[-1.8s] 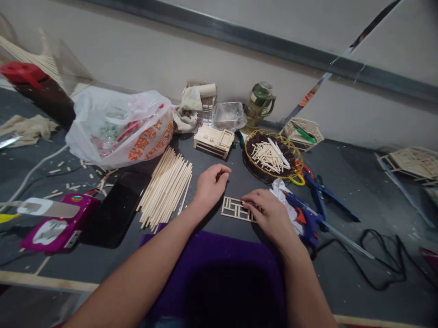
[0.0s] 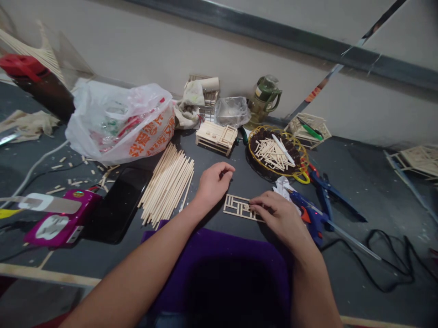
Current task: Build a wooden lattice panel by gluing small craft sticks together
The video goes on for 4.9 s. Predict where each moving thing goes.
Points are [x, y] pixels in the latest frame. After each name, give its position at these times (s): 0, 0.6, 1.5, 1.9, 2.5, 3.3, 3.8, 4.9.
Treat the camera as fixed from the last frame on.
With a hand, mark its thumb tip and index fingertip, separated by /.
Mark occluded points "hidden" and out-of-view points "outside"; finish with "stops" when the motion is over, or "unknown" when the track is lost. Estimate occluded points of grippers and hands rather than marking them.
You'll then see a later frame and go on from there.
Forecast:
right hand: [254, 205]/[249, 206] [250, 207]/[247, 208] [250, 207]/[245, 208] [251, 206]/[246, 206] [249, 206]/[247, 208] [249, 206]/[246, 208] [250, 212]/[246, 215] [236, 211]/[230, 210]

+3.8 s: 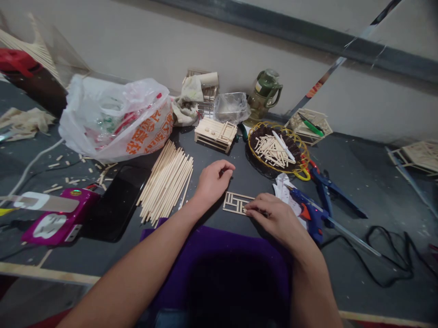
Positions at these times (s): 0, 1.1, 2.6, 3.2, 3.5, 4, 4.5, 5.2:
short wooden stick piece: hidden hidden hidden [257, 185] [285, 148] hidden hidden hidden
left hand: [229, 171]/[236, 172] [230, 172]/[236, 172] [229, 172]/[236, 172] [229, 172]/[235, 172] [228, 173]/[232, 171] [225, 206]/[230, 184] [219, 212]/[226, 199] [217, 211]/[225, 200]
right hand: [249, 210]/[246, 213] [236, 209]/[230, 208] [232, 208]/[228, 207] [261, 189]/[256, 187] [287, 153]/[284, 149] [273, 212]/[264, 204] [256, 222]/[248, 216] [235, 219]/[229, 216]

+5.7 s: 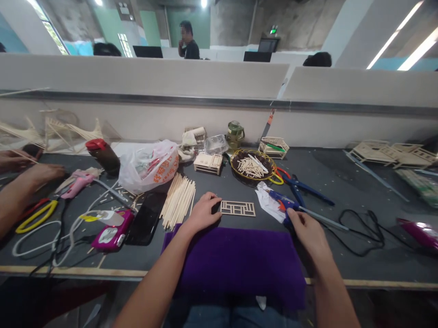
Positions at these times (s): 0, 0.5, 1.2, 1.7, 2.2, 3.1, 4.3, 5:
blue hot glue gun: [286, 205] [304, 201] [257, 201] [249, 207] stops
right hand: [290, 211]/[292, 216] [301, 211]/[303, 211] [256, 211]/[255, 211] [251, 218]/[248, 214] stops

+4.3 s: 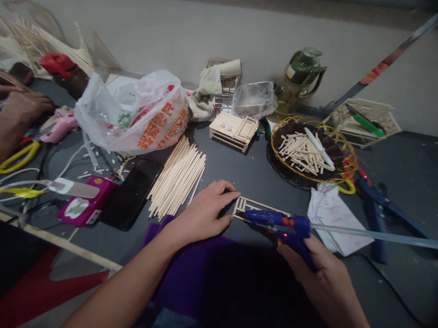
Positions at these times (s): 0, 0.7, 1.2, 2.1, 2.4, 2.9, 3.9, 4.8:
wooden lattice panel: [260, 209] [260, 209] [261, 210] [261, 210] [261, 210] [261, 210] [258, 211] [262, 221]
blue hot glue gun: [285, 228] [282, 228] [284, 228] [282, 228] [282, 229] [281, 228] [280, 228] outside
right hand: [282, 244]/[278, 230] [281, 245]/[276, 231] [283, 246]/[278, 232] [280, 246]/[276, 231] [280, 246]/[276, 233] [281, 246]/[276, 235] [281, 245]/[276, 232] outside

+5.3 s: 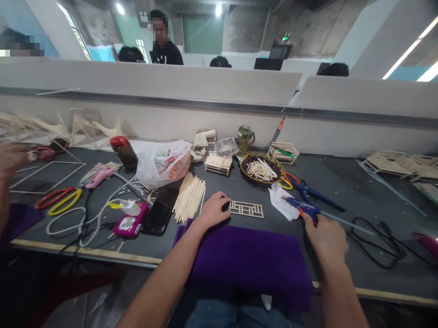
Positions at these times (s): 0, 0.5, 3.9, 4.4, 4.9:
black smartphone: [160, 211] [160, 211] hidden [187, 225] [179, 217]
right hand: [309, 214]/[316, 219] [182, 215]/[183, 206] unknown

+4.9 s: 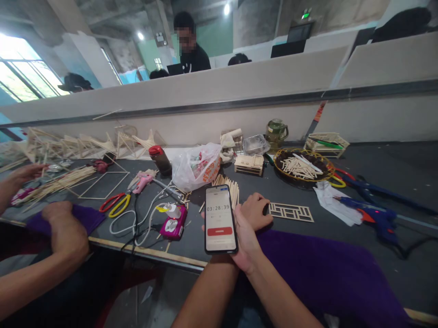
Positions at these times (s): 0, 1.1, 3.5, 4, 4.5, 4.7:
black smartphone: [220, 219] [195, 220] hidden [194, 220] stops
right hand: [234, 201]/[213, 203] [202, 213]/[202, 218] unknown

